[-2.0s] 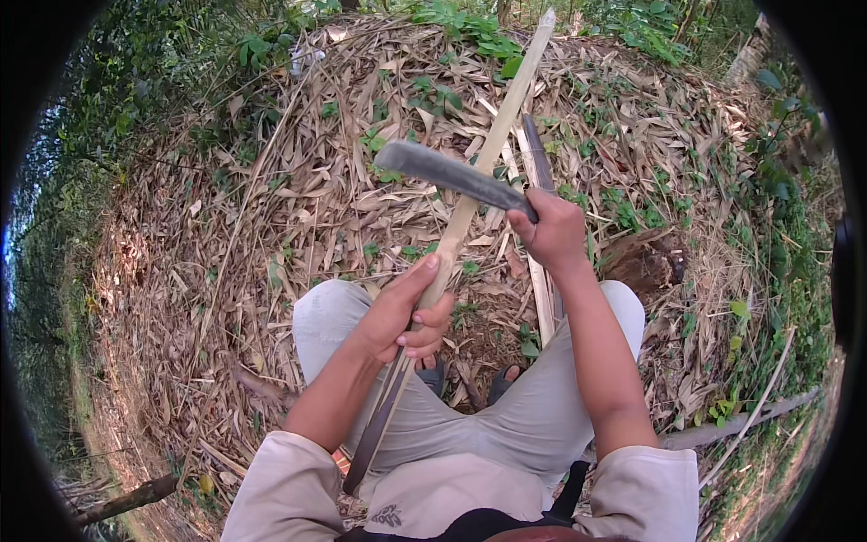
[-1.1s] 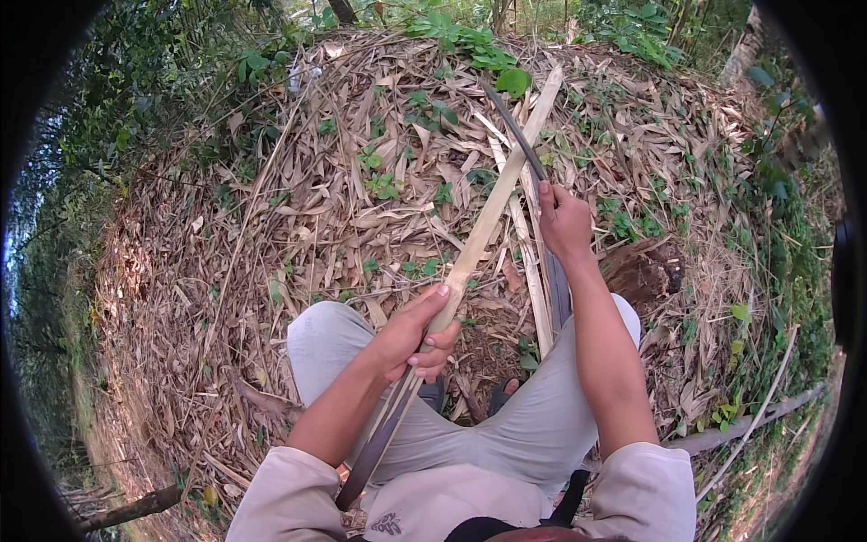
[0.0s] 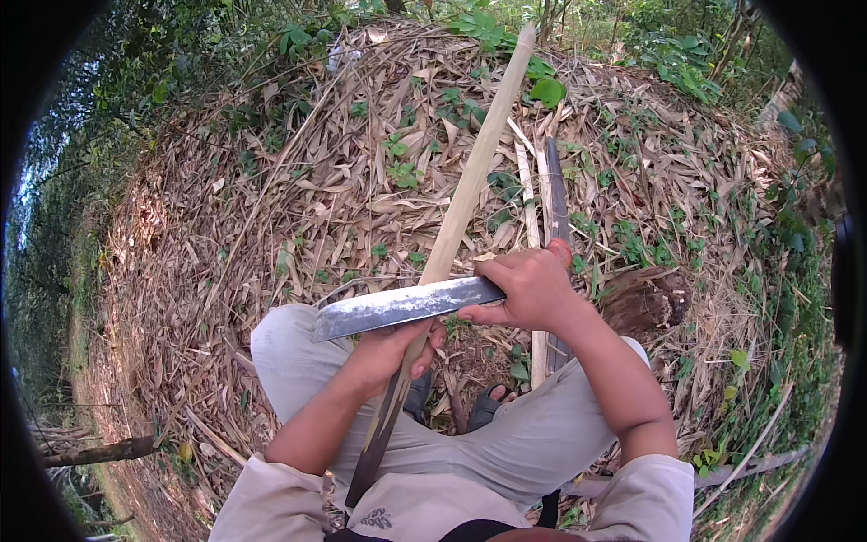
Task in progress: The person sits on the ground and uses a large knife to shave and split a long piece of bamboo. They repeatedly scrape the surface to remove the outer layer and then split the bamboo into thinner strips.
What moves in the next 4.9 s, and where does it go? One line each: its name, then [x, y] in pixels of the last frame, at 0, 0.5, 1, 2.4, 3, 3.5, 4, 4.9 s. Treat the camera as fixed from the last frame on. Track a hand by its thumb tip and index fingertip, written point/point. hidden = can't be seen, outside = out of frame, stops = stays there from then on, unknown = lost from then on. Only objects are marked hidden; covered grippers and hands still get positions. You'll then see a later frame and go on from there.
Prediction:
large steel machete with red handle: [447, 295] [446, 247] [438, 273] [505, 187] [602, 147] [395, 320] [399, 322] [585, 122]
long pale bamboo strip: [436, 271] [418, 270] [441, 279] [439, 284] [444, 275] [430, 283] [430, 283] [460, 309]
left hand: [426, 308]/[438, 321] [404, 278]/[443, 285] [437, 276]/[458, 264] [426, 316]/[441, 311] [428, 304]/[432, 300] [403, 297]/[427, 324] [409, 316]/[425, 351] [432, 327]/[444, 360]
right hand: [461, 317]/[492, 281] [479, 283]/[475, 251] [483, 292]/[484, 265] [557, 213]/[564, 208] [584, 187]/[599, 206] [401, 347]/[458, 305] [410, 341]/[471, 300] [593, 147]/[620, 171]

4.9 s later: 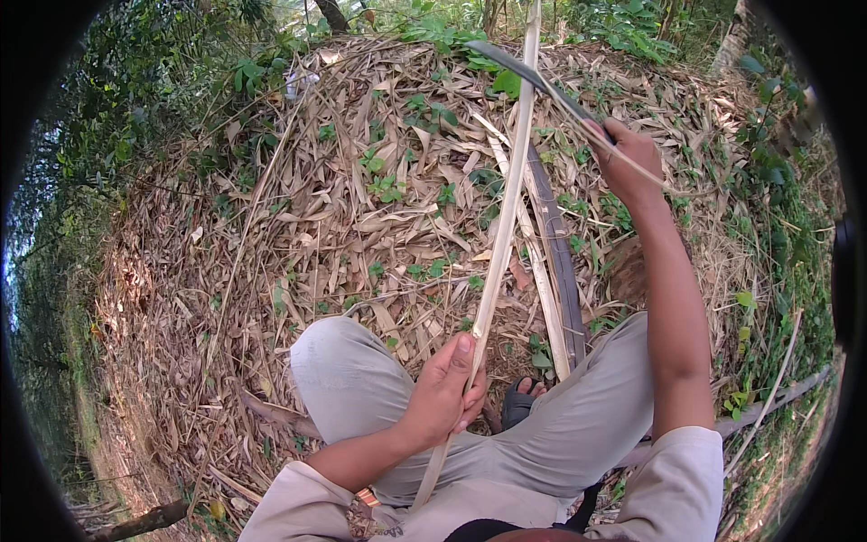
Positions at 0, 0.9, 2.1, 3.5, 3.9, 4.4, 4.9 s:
large steel machete with red handle: [565, 103] [575, 126] [458, 253] [447, 304] [519, 121] [539, 102] [482, 206]
long pale bamboo strip: [486, 309] [514, 311] [453, 291] [450, 273] [475, 309] [472, 311] [459, 302]
left hand: [464, 333]/[481, 364] [492, 334]/[499, 366] [451, 315]/[455, 345] [453, 317]/[460, 341] [481, 339]/[481, 355] [468, 350]/[464, 368] [464, 359]/[461, 372]
right hand: [579, 126]/[605, 144] [593, 141]/[610, 164] [475, 269]/[515, 249] [465, 321]/[505, 278] [522, 149]/[562, 169] [545, 126]/[574, 148] [517, 216]/[552, 200]

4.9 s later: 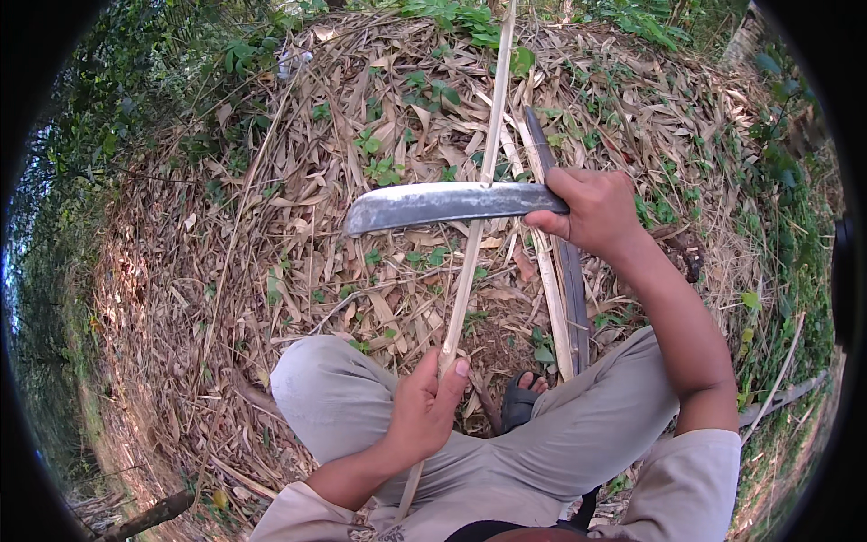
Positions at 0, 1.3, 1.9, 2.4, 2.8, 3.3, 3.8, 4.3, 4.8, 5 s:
large steel machete with red handle: [488, 201] [510, 128] [524, 150] [594, 116] [526, 116] [472, 236] [474, 288] [482, 237] [583, 103] [626, 102]
long pale bamboo strip: [461, 306] [461, 320] [468, 323] [461, 302] [443, 277] [480, 244] [481, 258] [477, 265] [501, 281] [514, 282]
left hand: [465, 369]/[462, 381] [462, 382]/[454, 398] [460, 379]/[456, 395] [452, 346]/[452, 373] [439, 301]/[447, 327] [471, 249]/[493, 260] [479, 294]/[495, 302] [466, 272]/[486, 286] [490, 304]/[506, 321] [497, 316]/[512, 336]
right hand: [527, 214]/[566, 195] [545, 164]/[583, 169] [550, 166]/[582, 164] [606, 131]/[622, 166] [549, 136]/[563, 177] [497, 266]/[537, 260] [489, 314]/[539, 271] [505, 271]/[554, 248] [598, 134]/[615, 167] [632, 123]/[642, 159]

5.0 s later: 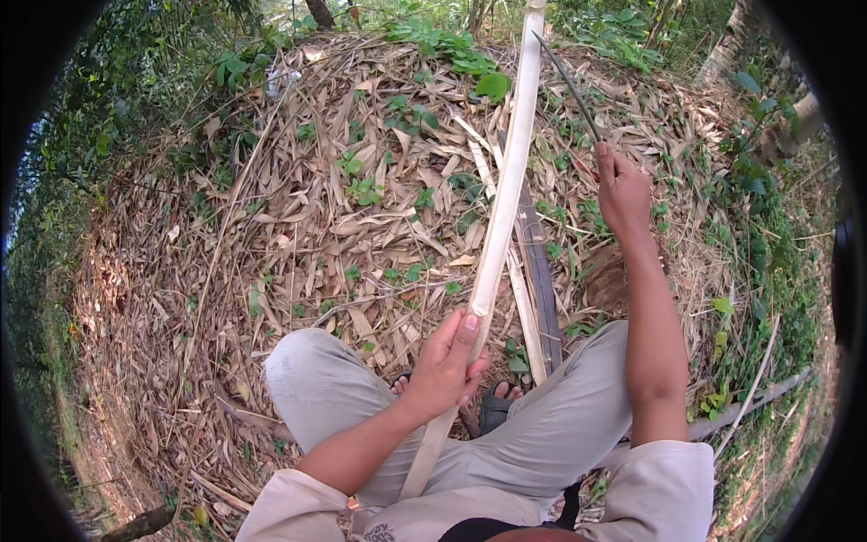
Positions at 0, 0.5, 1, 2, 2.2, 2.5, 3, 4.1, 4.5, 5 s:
large steel machete with red handle: [591, 125] [577, 104] [602, 98] [642, 142] [609, 130] [563, 141] [449, 177] [422, 302] [459, 226] [460, 199]
long pale bamboo strip: [486, 287] [496, 293] [502, 298] [481, 282] [475, 278] [455, 283] [435, 280] [434, 274] [429, 279] [448, 286]
left hand: [471, 318]/[486, 338] [479, 329]/[493, 346] [487, 337]/[497, 355] [462, 314]/[474, 338] [481, 313]/[479, 330] [466, 306]/[468, 321] [432, 295]/[446, 306] [438, 312]/[453, 325] [443, 304]/[453, 310] [456, 316]/[464, 324]
right hand: [595, 144]/[606, 176] [571, 124]/[589, 145] [607, 119]/[607, 143] [644, 149]/[624, 175] [618, 131]/[600, 168] [580, 127]/[559, 181] [489, 214]/[506, 239] [442, 321]/[486, 274] [482, 251]/[522, 218] [478, 239]/[526, 211]

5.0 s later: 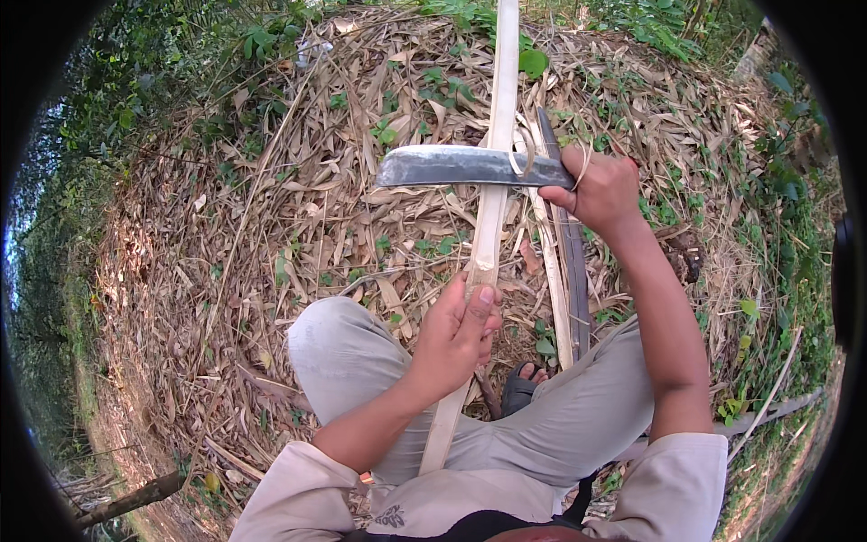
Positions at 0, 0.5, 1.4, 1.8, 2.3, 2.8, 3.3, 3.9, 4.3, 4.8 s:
large steel machete with red handle: [501, 168] [505, 158] [532, 144] [567, 110] [661, 132] [535, 116] [470, 275] [616, 106] [478, 236] [484, 252]
long pale bamboo strip: [485, 257] [486, 257] [503, 263] [525, 267] [504, 258] [497, 252] [475, 242] [490, 262] [474, 259] [474, 254]
left hand: [492, 289]/[499, 299] [497, 285]/[502, 297] [502, 309]/[506, 322] [514, 319]/[519, 333] [498, 300]/[503, 314] [489, 279]/[501, 298] [474, 281]/[485, 299] [481, 286]/[494, 304] [475, 269]/[490, 287] [477, 279]/[486, 301]
right hand: [519, 211]/[569, 185] [522, 185]/[572, 178] [568, 142]/[591, 140] [595, 122]/[615, 124] [669, 124]/[651, 153] [564, 151]/[583, 178] [485, 299]/[530, 259] [622, 109]/[644, 144] [510, 263]/[555, 235] [505, 248]/[547, 219]

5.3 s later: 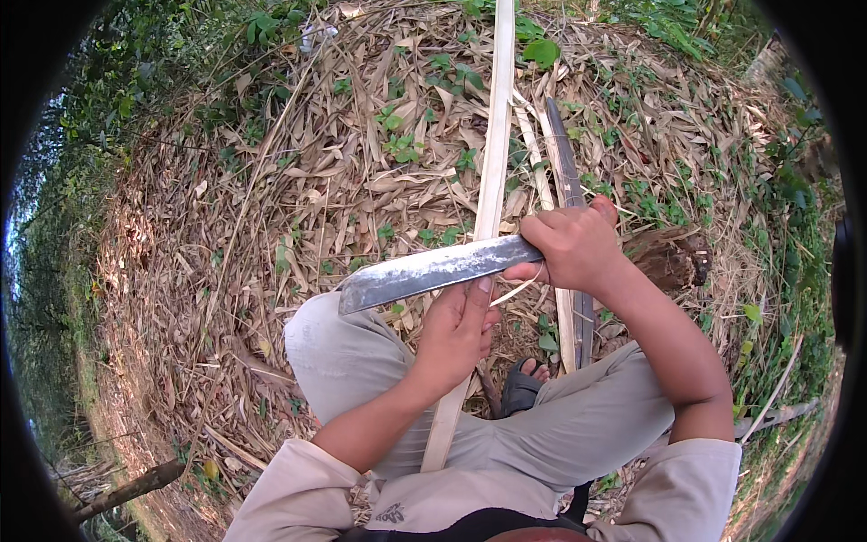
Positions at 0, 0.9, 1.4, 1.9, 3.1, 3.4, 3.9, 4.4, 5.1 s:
large steel machete with red handle: [482, 259] [597, 97] [464, 262] [457, 282] [629, 81] [681, 134] [646, 168] [614, 163] [528, 241]
long pale bamboo strip: [484, 247] [479, 254] [474, 261] [470, 255] [537, 269] [609, 296] [515, 241] [485, 204] [379, 165]
left hand: [486, 277]/[494, 299] [476, 272]/[487, 295] [462, 265]/[485, 293] [454, 270]/[473, 307] [508, 292]/[522, 334] [554, 327]/[552, 367] [503, 268]/[505, 311] [475, 195]/[508, 209] [365, 160]/[398, 140]
right hand: [502, 281]/[538, 244] [615, 122]/[621, 161] [493, 286]/[536, 262] [485, 308]/[527, 265] [641, 112]/[657, 138] [678, 110]/[673, 144] [640, 169]/[663, 200] [607, 182]/[610, 190] [506, 251]/[506, 225]

